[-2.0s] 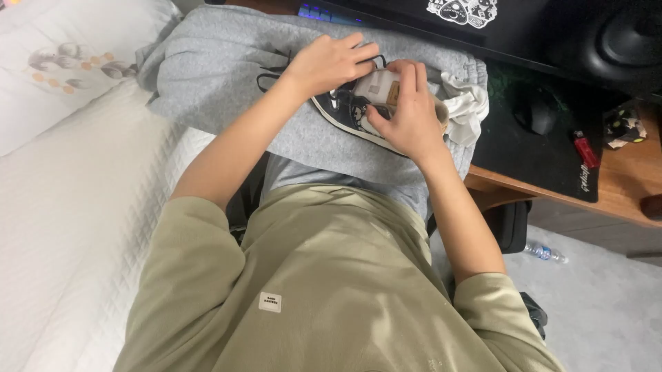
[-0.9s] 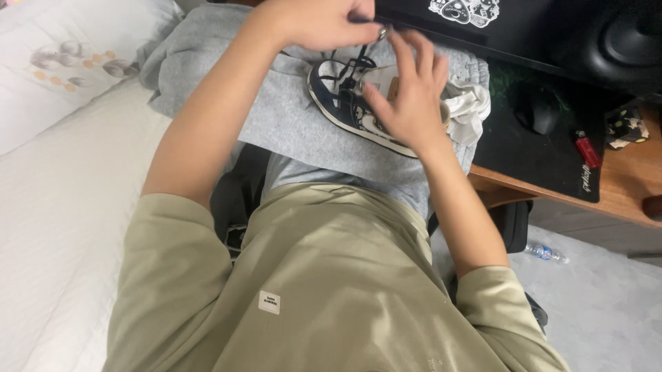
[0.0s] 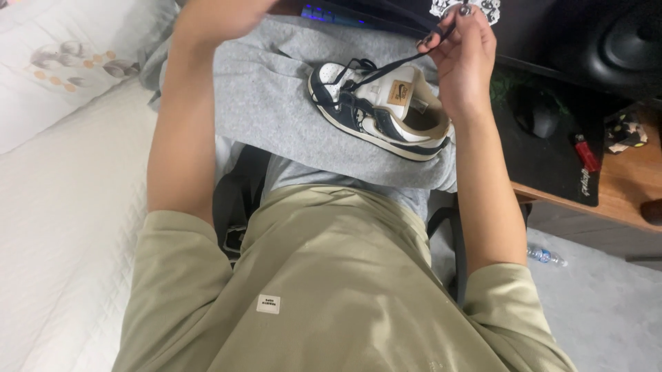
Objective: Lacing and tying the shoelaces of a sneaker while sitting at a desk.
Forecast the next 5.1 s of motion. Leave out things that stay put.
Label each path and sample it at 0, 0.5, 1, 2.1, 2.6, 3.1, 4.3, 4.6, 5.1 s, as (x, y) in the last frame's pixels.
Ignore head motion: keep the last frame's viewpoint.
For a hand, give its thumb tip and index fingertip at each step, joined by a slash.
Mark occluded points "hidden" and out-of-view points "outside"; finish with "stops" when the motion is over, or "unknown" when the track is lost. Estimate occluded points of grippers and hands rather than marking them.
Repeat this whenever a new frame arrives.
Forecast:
black shoelace: (403, 62) (405, 70) (407, 74) (395, 82) (395, 61) (386, 63) (395, 43) (415, 52) (425, 50)
right hand: (460, 14)/(448, 28) (436, 19)/(427, 37) (419, 19)/(411, 37) (415, 62)/(394, 63) (403, 52)/(376, 61) (388, 56)/(372, 72) outside/(408, 13) outside outside/(457, 6)

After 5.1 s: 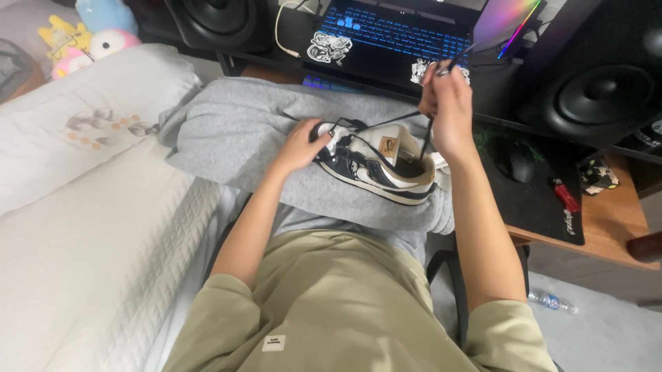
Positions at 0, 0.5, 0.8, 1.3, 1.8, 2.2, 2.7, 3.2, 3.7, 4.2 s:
black and white sneaker: (374, 161) (373, 160) (376, 160) (375, 158) (375, 160) (368, 148) (302, 149) (301, 145) (293, 141) (293, 141)
black shoelace: (405, 117) (389, 121) (401, 112) (424, 101) (437, 124) (417, 130) (373, 112) (377, 139) (378, 136) (396, 123)
left hand: (327, 132)/(321, 118) (333, 123)/(334, 124) (332, 126)/(350, 115) (332, 132)/(343, 117) (334, 124)/(328, 119) (324, 105)/(322, 95) (262, 109)/(258, 103) (260, 111)/(253, 105) (387, 143)/(387, 123) (368, 131)/(372, 141)
right hand: (440, 69)/(427, 84) (408, 93)/(401, 99) (433, 61)/(418, 78) (579, 25)/(564, 8) (540, 35)/(522, 46) (476, 46)/(460, 63) (510, 69)/(496, 74) (461, 90)/(443, 112) (409, 104)/(392, 121) (470, 101)/(455, 111)

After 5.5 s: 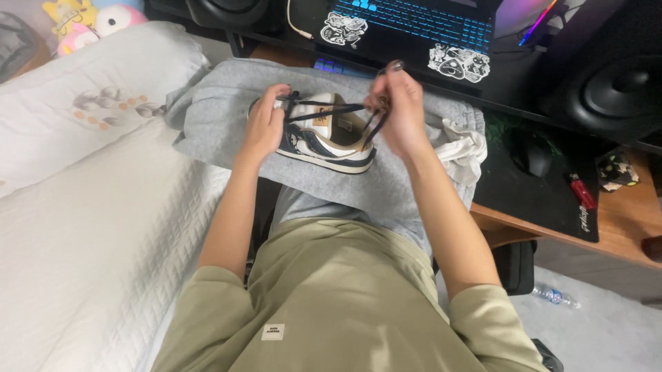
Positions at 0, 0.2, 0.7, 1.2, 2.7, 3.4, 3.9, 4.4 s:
black and white sneaker: (314, 132) (314, 133) (314, 134) (319, 132) (326, 131) (327, 129) stops
black shoelace: (341, 109) (322, 106) (311, 109) (329, 111) (355, 101) stops
left hand: (276, 111)/(288, 88) (284, 118)/(287, 86) (314, 146)/(283, 88) (317, 133)/(289, 94) (305, 140)/(292, 97) (286, 109)/(291, 108) (305, 141)/(289, 105) (308, 138)/(291, 105)
right hand: (389, 69)/(378, 95) (345, 93)/(353, 104) (332, 111)/(340, 109) (362, 112)/(377, 117) (398, 89)/(405, 104) (399, 85)/(406, 97) (406, 76)/(412, 99) (410, 87)/(422, 102)

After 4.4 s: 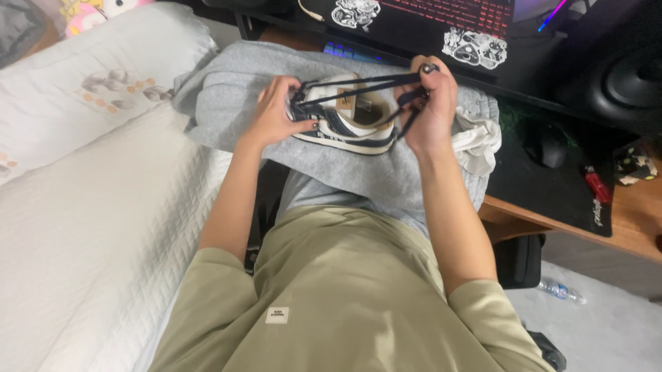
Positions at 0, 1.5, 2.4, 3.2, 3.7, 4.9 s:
black and white sneaker: (337, 116) (333, 113) (332, 115) (328, 115) (365, 116) (360, 130)
black shoelace: (367, 85) (365, 89) (362, 94) (317, 91) (340, 93) (334, 113)
left hand: (315, 125)/(298, 90) (294, 98)/(294, 96) (289, 101)/(288, 103) (291, 103)/(293, 101) (323, 113)/(322, 111) (328, 116)/(328, 117)
right hand: (421, 72)/(433, 88) (417, 86)/(422, 103) (413, 89)/(418, 102) (337, 92)/(339, 70) (372, 94)/(361, 69) (340, 119)/(338, 119)

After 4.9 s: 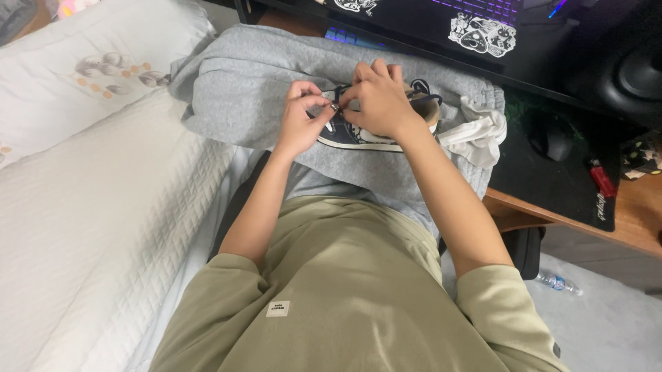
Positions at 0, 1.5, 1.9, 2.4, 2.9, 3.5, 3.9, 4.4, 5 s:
black and white sneaker: (364, 122) (361, 120) (369, 120) (370, 121) (374, 119) (377, 111) (396, 115) (401, 122) (392, 111)
black shoelace: (338, 105) (342, 101) (355, 97) (355, 99) (373, 104) (393, 93) (393, 93) (415, 104) (443, 99)
left hand: (331, 108)/(332, 108) (334, 117)/(331, 108) (348, 131)/(340, 88) (348, 129)/(342, 89) (349, 134)/(350, 95) (339, 140)/(330, 90) (352, 131)/(358, 69) (372, 139)/(376, 75) (436, 175)/(439, 132)
right hand: (344, 110)/(342, 110) (355, 97)/(350, 97) (367, 97)/(363, 85) (369, 95)/(374, 99) (399, 112)/(398, 97) (419, 143)/(433, 121) (426, 155)/(447, 133) (454, 122)/(451, 113) (480, 102)/(480, 115)

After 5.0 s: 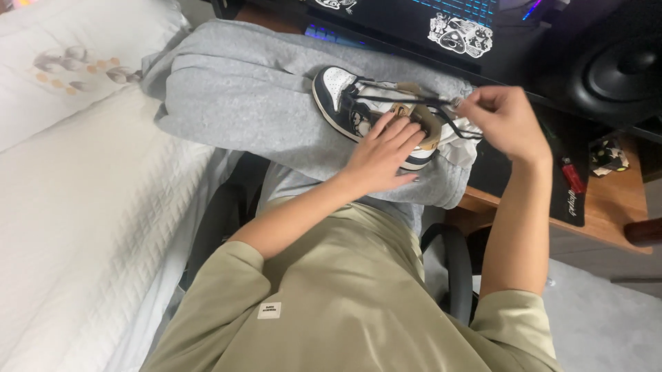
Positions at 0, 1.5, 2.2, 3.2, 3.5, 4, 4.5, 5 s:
black and white sneaker: (374, 112) (369, 137) stops
black shoelace: (424, 101) (428, 78) (377, 92) (423, 73) (416, 72) (359, 72) (343, 72) (338, 72)
left hand: (418, 176)/(421, 133) (384, 95)/(379, 105) (375, 36)/(372, 45) (378, 82)/(379, 88) (371, 78)/(373, 86) (361, 33)/(361, 41) (320, 23)/(321, 35) (316, 50)/(310, 44)
right hand: (460, 104)/(460, 117) (474, 51)/(475, 60) (511, 110)/(500, 123) (530, 55)/(519, 81) (544, 54)/(529, 81) (475, 72)/(467, 92) (536, 78)/(535, 88) (471, 94)/(483, 99)

